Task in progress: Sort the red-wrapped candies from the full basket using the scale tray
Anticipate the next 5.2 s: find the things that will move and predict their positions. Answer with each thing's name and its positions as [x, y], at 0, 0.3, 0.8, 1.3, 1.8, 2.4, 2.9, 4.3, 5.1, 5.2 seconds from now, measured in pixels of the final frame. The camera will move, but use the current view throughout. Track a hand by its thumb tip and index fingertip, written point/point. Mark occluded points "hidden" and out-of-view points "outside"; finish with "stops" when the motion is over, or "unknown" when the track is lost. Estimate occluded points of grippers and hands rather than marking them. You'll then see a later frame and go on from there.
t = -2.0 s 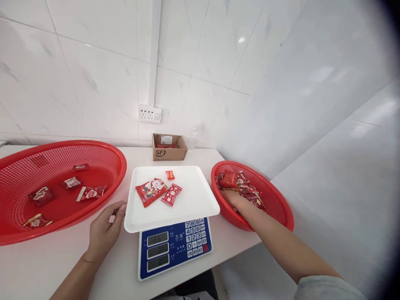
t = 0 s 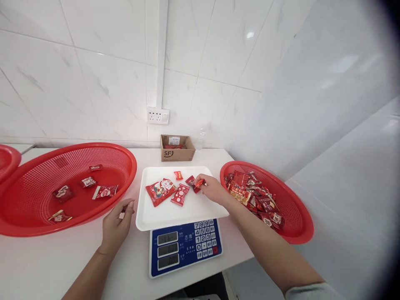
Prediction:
red packet with white dots: [180, 194] [180, 194] [180, 194] [180, 194] [180, 194] [180, 194] [180, 194] [180, 194] [174, 202] [175, 202]
red packet with round white logo: hidden hidden hidden hidden hidden hidden [270, 196] [184, 181] stops
cream and red snack packet: hidden hidden hidden hidden hidden [263, 196] [245, 202] stops
right hand: [202, 186]/[196, 186] [195, 185]/[188, 186] [184, 190]/[175, 193] [194, 180]/[187, 180] [257, 201]/[255, 191] [263, 189]/[257, 187] [262, 191]/[262, 190] [190, 186]/[184, 175] [166, 212]/[161, 194] [162, 211]/[158, 193]

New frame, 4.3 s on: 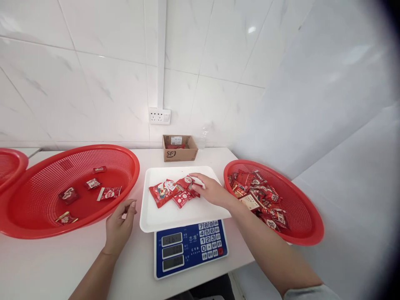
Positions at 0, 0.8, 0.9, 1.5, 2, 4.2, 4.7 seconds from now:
large red cartoon snack packet: [164, 192] [160, 192] [160, 192] [171, 195] stops
red packet with white dots: [182, 197] [177, 202] [178, 203] [186, 206] stops
red and black candy packet: [194, 192] [194, 192] [194, 192] [198, 198] stops
large red plastic basket: [70, 190] [70, 190] [70, 190] [70, 190] [70, 190] hidden outside
left hand: [135, 204]/[135, 202] [136, 205]/[137, 203] [135, 204]/[136, 202] [135, 204]/[136, 203] [126, 204]/[127, 198] unknown
right hand: [193, 187]/[187, 175] [169, 213]/[164, 195] [165, 212]/[161, 194] [198, 209]/[194, 193] [241, 206]/[239, 195] unknown

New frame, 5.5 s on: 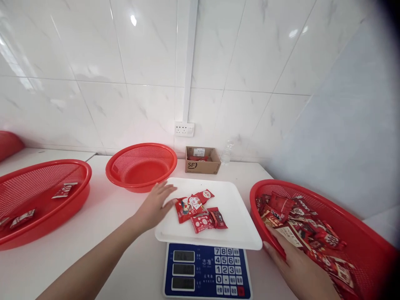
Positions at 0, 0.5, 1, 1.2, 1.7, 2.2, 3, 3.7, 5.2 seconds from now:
large red cartoon snack packet: [188, 208] [181, 184] [154, 177] stops
small orange-red candy: hidden hidden hidden hidden [198, 194] [199, 194] [166, 167] hidden hidden
red and black candy packet: [217, 218] [217, 218] [217, 218] [217, 218] [217, 218] [217, 218] [217, 218] [217, 218] [159, 164]
red packet with round white logo: [204, 196] [204, 196] [206, 196] [208, 195] [180, 167] [154, 169] stops
left hand: [175, 199]/[177, 189] [177, 188]/[182, 180] [200, 203]/[212, 196] [205, 202]/[215, 198] [182, 168]/[186, 168] [192, 194]/[202, 191] [168, 168]/[170, 166] [203, 223]/[212, 209] [162, 163]/[163, 163]

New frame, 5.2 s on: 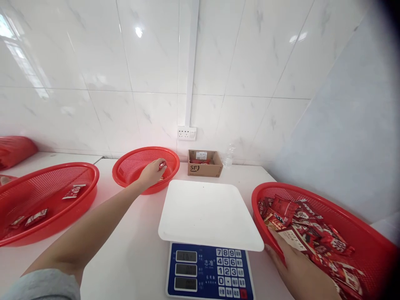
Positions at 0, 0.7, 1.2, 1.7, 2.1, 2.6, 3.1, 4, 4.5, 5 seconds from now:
dark red candy packet: hidden hidden hidden hidden hidden hidden hidden [289, 203] [272, 194] [196, 207]
left hand: [166, 166]/[167, 165] [149, 169]/[148, 162] [154, 202]/[153, 202] [155, 202]/[156, 202] [157, 204]/[158, 203] stops
right hand: [272, 244]/[269, 229] [272, 244]/[270, 230] [280, 240]/[267, 227] [286, 220]/[287, 214] [273, 219]/[271, 216] [282, 231]/[282, 224] [274, 222]/[274, 218] [291, 201]/[292, 206] [279, 191]/[278, 196] [209, 196]/[210, 198]

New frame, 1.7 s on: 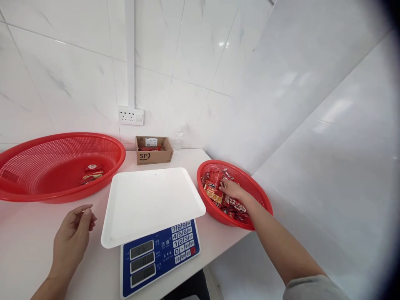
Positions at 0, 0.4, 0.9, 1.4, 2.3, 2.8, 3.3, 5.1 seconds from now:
dark red candy packet: hidden hidden hidden hidden [220, 174] [211, 171] [150, 198] [150, 198]
left hand: [91, 209]/[93, 208] [94, 210]/[96, 209] [97, 209]/[98, 209] stops
right hand: [218, 187]/[218, 183] [210, 189]/[209, 187] [215, 195]/[215, 190] [210, 190]/[211, 187] [220, 173]/[221, 176] [215, 167]/[213, 171] [162, 184]/[163, 185] unknown

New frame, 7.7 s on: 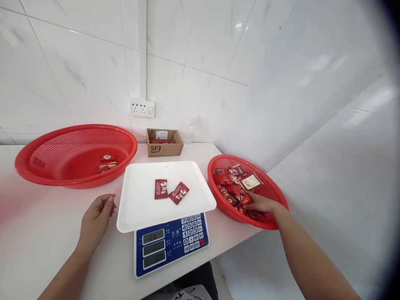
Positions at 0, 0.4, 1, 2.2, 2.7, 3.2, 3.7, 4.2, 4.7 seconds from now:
bunch of red packets with white labels: hidden hidden hidden hidden hidden [251, 195] [212, 177] [157, 197] [138, 208]
red packet with white label: hidden hidden hidden hidden hidden [255, 186] [232, 173] [187, 181] [179, 178]
left hand: [114, 198]/[116, 197] [115, 198]/[116, 197] [115, 198]/[117, 197] [116, 197]/[117, 198] [114, 198]/[116, 198] [105, 197]/[108, 197] [157, 198]/[158, 182] [157, 197]/[155, 188] [139, 203]/[137, 199]
right hand: [245, 205]/[241, 192] [247, 182]/[243, 183] unknown

